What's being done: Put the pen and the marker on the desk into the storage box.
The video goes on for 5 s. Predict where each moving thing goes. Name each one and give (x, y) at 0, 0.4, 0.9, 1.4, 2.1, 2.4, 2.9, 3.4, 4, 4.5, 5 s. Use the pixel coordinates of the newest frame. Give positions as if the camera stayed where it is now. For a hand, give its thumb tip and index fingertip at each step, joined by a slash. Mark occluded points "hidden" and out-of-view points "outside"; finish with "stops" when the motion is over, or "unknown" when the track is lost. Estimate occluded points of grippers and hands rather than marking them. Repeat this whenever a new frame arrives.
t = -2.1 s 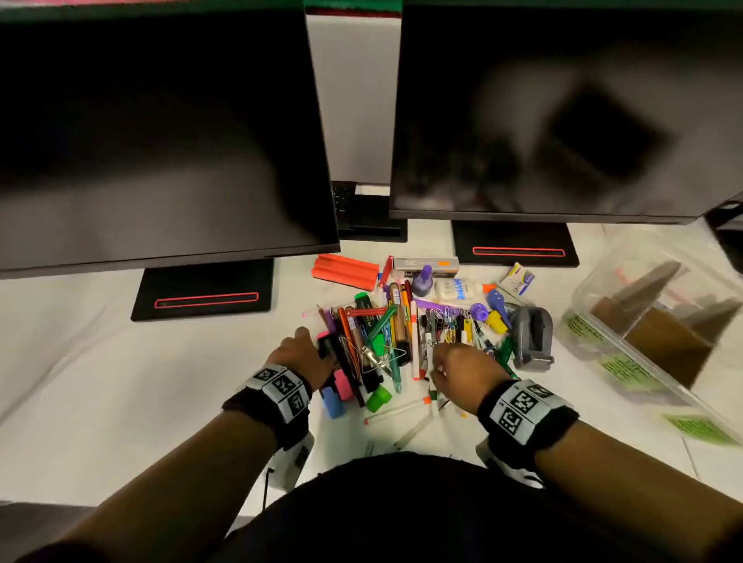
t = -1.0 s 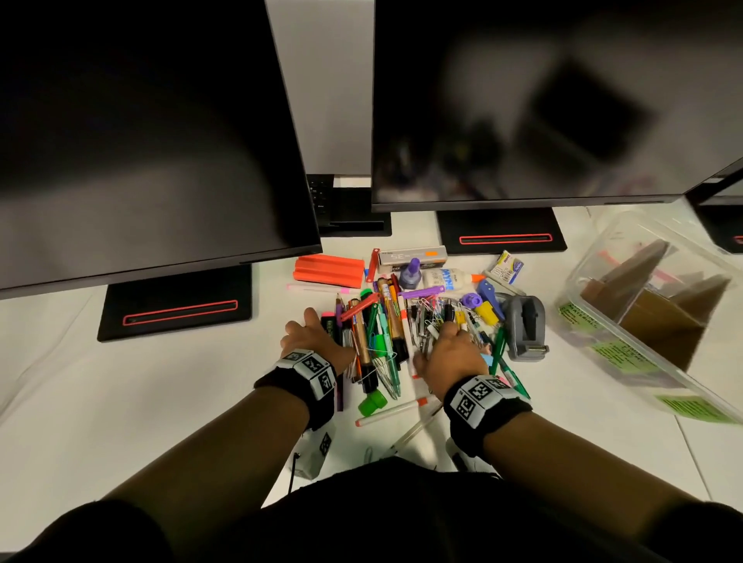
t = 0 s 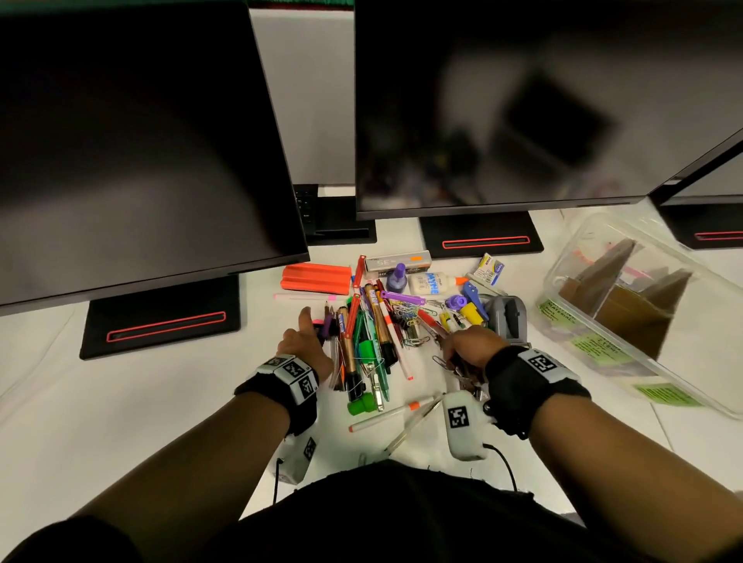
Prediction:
bunch of pens with orange-capped marker: (441, 332) (456, 325) (549, 287) (535, 298) (607, 269) (626, 270) (602, 281) (593, 288) (628, 286) (628, 286) hidden
purple and black pen: (326, 325) (319, 322) (417, 286) (515, 279) (482, 288) (486, 280) (498, 272) (558, 252) (626, 271) hidden hidden
pink and blue highlighters: (314, 332) (310, 330) (363, 348) (447, 359) (412, 358) (414, 353) (423, 347) (478, 331) (514, 303) (552, 301) (552, 301)
left hand: (323, 362)/(304, 308) (312, 350)/(294, 300) (399, 313)/(387, 266) (508, 329)/(495, 311) (464, 331)/(457, 315) (466, 327)/(458, 310) (487, 321)/(473, 303) (554, 300)/(537, 282) (570, 285)/(557, 249) (553, 273)/(563, 240) (433, 322)/(434, 320)
right hand: (450, 355)/(451, 364) (459, 344)/(450, 345) (530, 310)/(512, 305) (504, 325)/(492, 307) (565, 278)/(572, 274) (584, 267)/(597, 265) (545, 301)/(542, 307) (566, 288)/(553, 287) (635, 252)/(617, 256) (586, 285)/(573, 272) (493, 349)/(487, 350)

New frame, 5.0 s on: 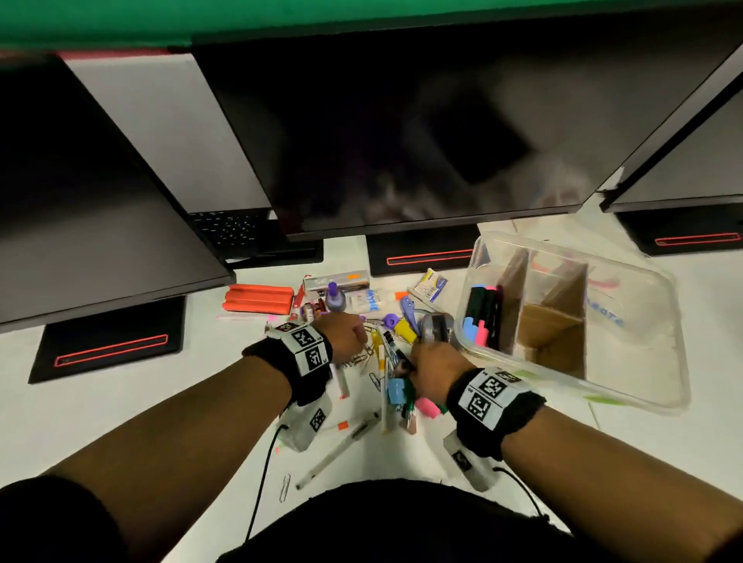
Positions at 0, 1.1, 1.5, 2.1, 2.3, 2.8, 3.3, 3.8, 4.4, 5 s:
bunch of orange and brown pens and markers: (256, 348) (256, 348) (256, 348) (241, 349) (242, 347) (246, 347) (249, 343) (211, 359) (237, 332) (369, 297)
bunch of green and yellow pens: (395, 358) (389, 350) (393, 353) (381, 338) (349, 366) (362, 350) (330, 327) (305, 327) (328, 336) (466, 283)
left hand: (359, 340)/(365, 338) (331, 374)/(329, 344) (319, 367)/(312, 339) (268, 363)/(246, 343) (268, 366)/(240, 341) (271, 371)/(247, 351) (272, 361)/(266, 347) (252, 348)/(241, 334) (277, 322)/(263, 307) (396, 295)/(392, 277)
right hand: (417, 366)/(416, 366) (409, 368)/(399, 349) (410, 368)/(404, 343) (385, 357)/(392, 340) (355, 379)/(360, 365) (376, 368)/(374, 346) (333, 341)/(331, 348) (311, 343)/(318, 333) (324, 340)/(332, 344) (446, 289)/(447, 275)

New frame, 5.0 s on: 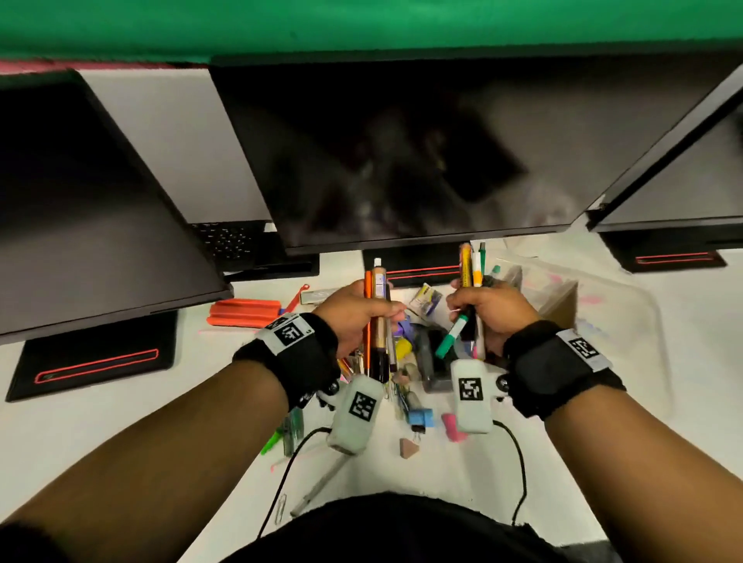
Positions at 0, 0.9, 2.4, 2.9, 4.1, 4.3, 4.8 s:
bunch of orange and brown pens and markers: (377, 313) (461, 302) (478, 314) stops
bunch of green and yellow pens: (469, 300) (481, 327) hidden hidden hidden hidden hidden
green and black highlighter: (272, 367) (272, 367) (272, 367) (252, 362) (255, 355) (260, 356) (285, 362)
left hand: (400, 310)/(396, 292) (481, 303)/(482, 299) (238, 364)/(218, 362) (267, 360)/(248, 348) (269, 361)/(256, 349) (274, 367)/(270, 361) (300, 373)/(287, 376)
right hand: (449, 305)/(451, 292) (496, 321)/(488, 313) (334, 357)/(334, 346) (312, 377)/(322, 356) (325, 336)/(336, 338) (324, 341)/(327, 342) (337, 352)/(331, 332)

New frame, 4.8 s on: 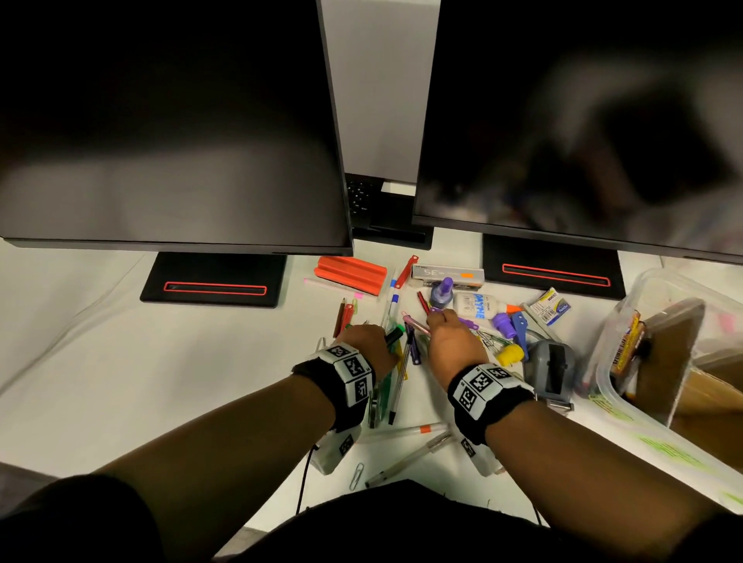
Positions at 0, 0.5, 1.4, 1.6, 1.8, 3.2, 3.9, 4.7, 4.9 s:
green and black highlighter: (392, 338) (392, 341) (350, 314) (353, 311) (345, 307) (341, 310) (426, 287) (641, 352) (636, 371)
bunch of red and pink pens: (419, 318) (421, 320) (405, 325) (412, 317) (413, 315) (404, 296) (515, 314) (657, 353) (659, 363)
left hand: (396, 349)/(380, 349) (393, 360)/(378, 357) (367, 295)/(375, 301) (376, 296)/(381, 299) (361, 293)/(366, 294) (345, 314)/(330, 310) (424, 310)/(423, 307) (679, 344)/(658, 339) (648, 330)/(640, 325)
right hand: (438, 339)/(433, 315) (424, 341)/(436, 329) (399, 339)/(425, 337) (407, 321)/(416, 332) (405, 317)/(412, 330) (401, 313)/(411, 312) (503, 322)/(499, 330) (689, 331)/(664, 329) (692, 329)/(665, 330)

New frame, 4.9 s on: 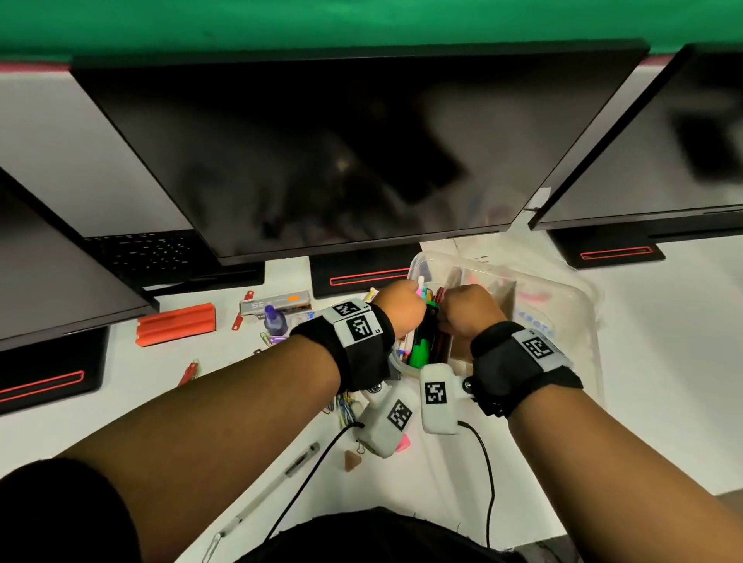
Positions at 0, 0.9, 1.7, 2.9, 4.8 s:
white pen with orange cap: (225, 449) (225, 449) (225, 449) (260, 467) (412, 302)
clear gel pen: (269, 489) (269, 489) (269, 489) (262, 496) (431, 295)
pile of paper clips: (302, 382) (302, 382) (302, 382) (302, 382) (260, 419)
left hand: (416, 302)/(419, 299) (187, 371)/(186, 377) (190, 391)/(188, 378) (235, 393)/(250, 391) (262, 403)/(290, 372)
right hand: (442, 292)/(435, 298) (323, 345)/(322, 339) (272, 365)/(279, 361) (284, 485)/(283, 461) (417, 321)/(419, 319)

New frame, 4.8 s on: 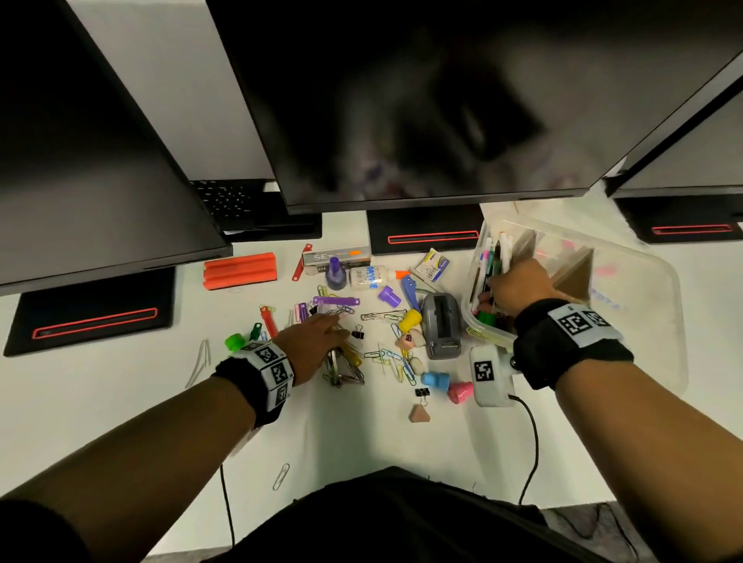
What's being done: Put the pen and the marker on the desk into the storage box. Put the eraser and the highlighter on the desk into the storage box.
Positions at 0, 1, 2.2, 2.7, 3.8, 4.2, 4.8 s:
clear gel pen: (504, 255) (492, 267) stops
pink eraser: (461, 392) hidden hidden (386, 369) (401, 362) (414, 343) (554, 299)
light blue eraser: (435, 380) hidden (435, 388) (372, 374) (371, 361) (399, 349) (452, 328)
green eraser: (237, 342) (212, 376) hidden (301, 364) (301, 364) (342, 355) (421, 336)
pile of paper clips: (344, 360) (313, 362) stops
left hand: (324, 351)/(350, 325) (241, 361)/(239, 328) (288, 437)/(307, 380) (284, 488)/(327, 427) (359, 380)/(367, 374) (367, 350)/(383, 339) (384, 381)/(389, 364)
right hand: (488, 281)/(487, 281) (417, 410)/(410, 374) (443, 408)/(442, 373) (378, 376)/(384, 354) (401, 360)/(389, 344) (409, 348)/(401, 331) (540, 300)/(541, 283)

